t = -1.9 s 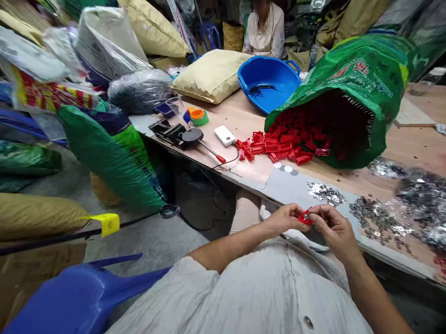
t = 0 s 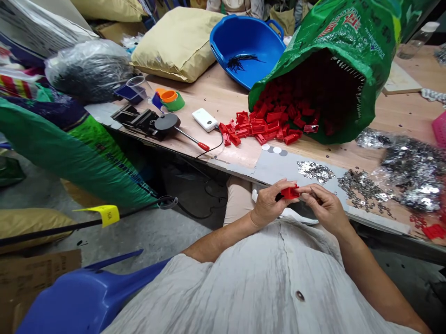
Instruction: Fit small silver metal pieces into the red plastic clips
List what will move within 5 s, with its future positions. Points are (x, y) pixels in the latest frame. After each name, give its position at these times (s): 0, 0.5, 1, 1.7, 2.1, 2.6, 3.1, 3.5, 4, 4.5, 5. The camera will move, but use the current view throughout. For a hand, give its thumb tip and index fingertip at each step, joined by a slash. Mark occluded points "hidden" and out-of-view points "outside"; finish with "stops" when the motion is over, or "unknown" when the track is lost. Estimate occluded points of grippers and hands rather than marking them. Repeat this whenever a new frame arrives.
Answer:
red plastic clip: (290, 193) (295, 198) (296, 204) (292, 197) (290, 194) (293, 193) stops
small screwdriver-like tool: (313, 195) (313, 195) (313, 201) (327, 191) (331, 182) (325, 191) (314, 192) (318, 194) hidden hidden hidden
left hand: (298, 201)/(297, 186) (302, 206)/(303, 194) (304, 214)/(304, 199) (298, 205)/(293, 193) (298, 202)/(294, 191) (302, 200)/(296, 187) (304, 200)/(297, 188) (302, 198)/(295, 186) (299, 194)/(300, 180) stops
right hand: (304, 195)/(296, 193) (299, 196)/(306, 198) (304, 203)/(307, 202) (315, 191)/(314, 189) (323, 183)/(324, 184) (312, 189)/(312, 187) (303, 191)/(302, 190) (308, 193)/(304, 190) (306, 202)/(299, 200) stops

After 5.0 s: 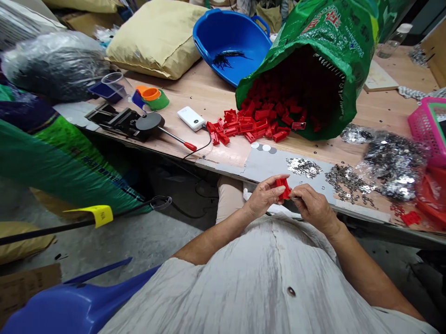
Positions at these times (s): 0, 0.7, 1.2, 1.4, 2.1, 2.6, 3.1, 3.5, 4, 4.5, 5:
red plastic clip: (282, 188) (283, 187) (286, 189) (280, 184) (276, 179) (277, 179) (275, 182) (280, 188) (281, 187) (274, 179) (274, 178)
small screwdriver-like tool: hidden hidden hidden (298, 183) (289, 186) (285, 185) (297, 187) (293, 191) (293, 189) (289, 186) (285, 186)
left hand: (286, 189)/(289, 177) (286, 191)/(288, 175) (292, 202)/(291, 183) (286, 193)/(284, 179) (280, 186)/(285, 176) (280, 184)/(284, 177) (285, 189)/(282, 180) (278, 180)/(273, 188) (279, 181)/(274, 186) (278, 187)/(284, 175) (277, 186)/(284, 174)
right hand: (294, 199)/(288, 199) (295, 200)/(290, 196) (290, 194)/(297, 194) (295, 187)/(291, 182) (290, 187)/(285, 185) (287, 186)/(283, 187) (296, 190)/(291, 186) (289, 195)/(282, 183) (289, 196)/(283, 182) (288, 188)/(283, 185) (286, 186)/(282, 186)

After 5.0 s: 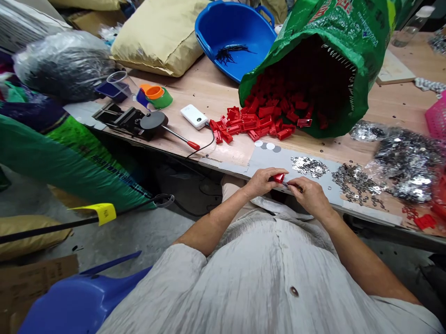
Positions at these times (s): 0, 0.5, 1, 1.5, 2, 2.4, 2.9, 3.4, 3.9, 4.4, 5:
red plastic clip: (278, 178) (278, 179) (274, 178) (283, 189) (280, 199) hidden hidden hidden hidden hidden hidden
red plastic clip: (285, 134) (285, 134) (285, 134) (285, 134) (285, 134) (285, 134) (285, 134) (286, 132) (293, 161) (289, 176) (297, 188)
small screwdriver-like tool: (290, 186) (289, 185) (298, 184) (316, 184) (334, 184) (348, 184) (338, 183) (332, 189) (338, 186) (353, 186) (324, 194)
left hand: (281, 186)/(289, 174) (281, 185)/(287, 176) (284, 186)/(282, 176) (282, 180)/(280, 186) (284, 192)/(276, 196) (282, 195)/(276, 192) (273, 156)/(273, 152) (282, 136)/(281, 135) (292, 159)/(291, 154) (294, 184)/(291, 173) (295, 193)/(299, 183)
right hand: (290, 186)/(286, 185) (290, 186)/(286, 188) (297, 187)/(292, 183) (292, 194)/(285, 183) (305, 193)/(296, 187) (342, 185)/(340, 182) (331, 182)/(330, 184) (326, 187)/(324, 187) (330, 185)/(327, 182) (342, 183)/(339, 181) (313, 191)/(309, 189)

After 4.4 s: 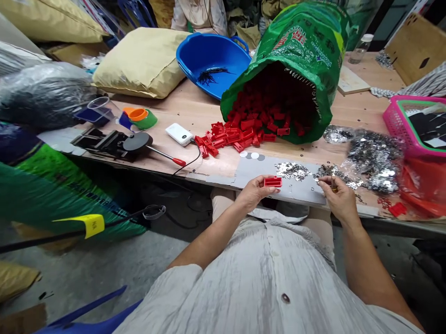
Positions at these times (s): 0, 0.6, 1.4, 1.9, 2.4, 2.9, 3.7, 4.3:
red plastic clip: (272, 182) (280, 192) (281, 195) (284, 198) (284, 201) (282, 204) (270, 193) (268, 190)
small screwdriver-like tool: (331, 185) (304, 195) (309, 190) (302, 194) (299, 196) (295, 197) (308, 179) (310, 178)
left hand: (277, 189)/(275, 179) (279, 197)/(282, 188) (279, 200)/(283, 191) (287, 202)/(286, 194) (292, 208)/(287, 199) (288, 214)/(284, 202) (275, 198)/(271, 190) (273, 195)/(271, 182)
right hand: (321, 183)/(319, 181) (295, 193)/(291, 192) (297, 190)/(292, 188) (290, 194)/(294, 194) (287, 197)/(293, 196) (287, 203)/(288, 198) (302, 181)/(300, 180) (303, 179)/(303, 178)

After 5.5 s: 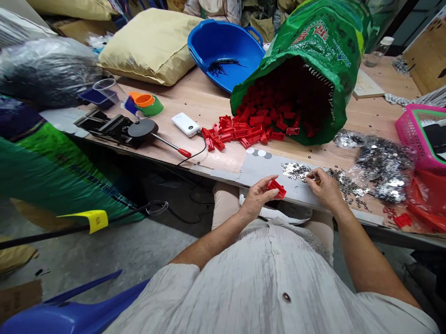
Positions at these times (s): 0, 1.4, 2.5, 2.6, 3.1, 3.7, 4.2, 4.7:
red plastic clip: (277, 189) (270, 182) (272, 182) (272, 182) (276, 189) (279, 198) hidden hidden
small screwdriver-like tool: (315, 179) (296, 192) (280, 188) (279, 189) hidden hidden (334, 185) (327, 178)
left hand: (279, 190)/(278, 176) (278, 192)/(275, 178) (274, 188)/(278, 180) (275, 189)/(279, 181) (275, 183)/(271, 187) (277, 192)/(273, 197) (274, 200)/(270, 197) (263, 194)/(263, 193)
right hand: (307, 179)/(308, 178) (292, 193)/(285, 187) (282, 188)/(278, 189) (281, 188)/(278, 190) (285, 199)/(280, 183) (290, 198)/(280, 194) (330, 185)/(328, 182) (327, 178)/(323, 177)

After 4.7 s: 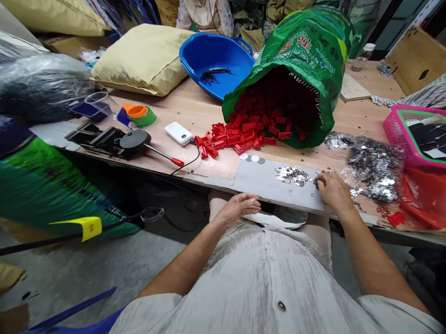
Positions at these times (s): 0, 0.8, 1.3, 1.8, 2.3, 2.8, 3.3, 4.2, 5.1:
red plastic clip: (203, 151) (203, 151) (201, 151) (202, 151) (222, 165) (216, 163) (250, 183) (272, 203) (273, 207)
red plastic clip: (212, 151) (212, 151) (212, 151) (211, 153) (230, 166) stops
small screwdriver-like tool: (321, 180) (317, 175) (318, 178) (318, 180) (319, 183) (321, 182) (320, 180) (288, 199) (294, 196)
left hand: (257, 200)/(257, 199) (203, 166)/(199, 156) (209, 160)/(207, 154) (211, 159)/(206, 144) (230, 174)/(225, 158) (222, 167)/(217, 156) (247, 181)/(251, 172) (271, 195)/(270, 198) (273, 197)/(273, 198)
right hand: (320, 180)/(317, 180) (312, 178)/(313, 180) (313, 182)/(314, 181) (311, 182)/(312, 180) (313, 183)/(312, 181) (313, 183)/(313, 181) (308, 182)/(307, 180) (284, 199)/(278, 201) (283, 199)/(283, 198)

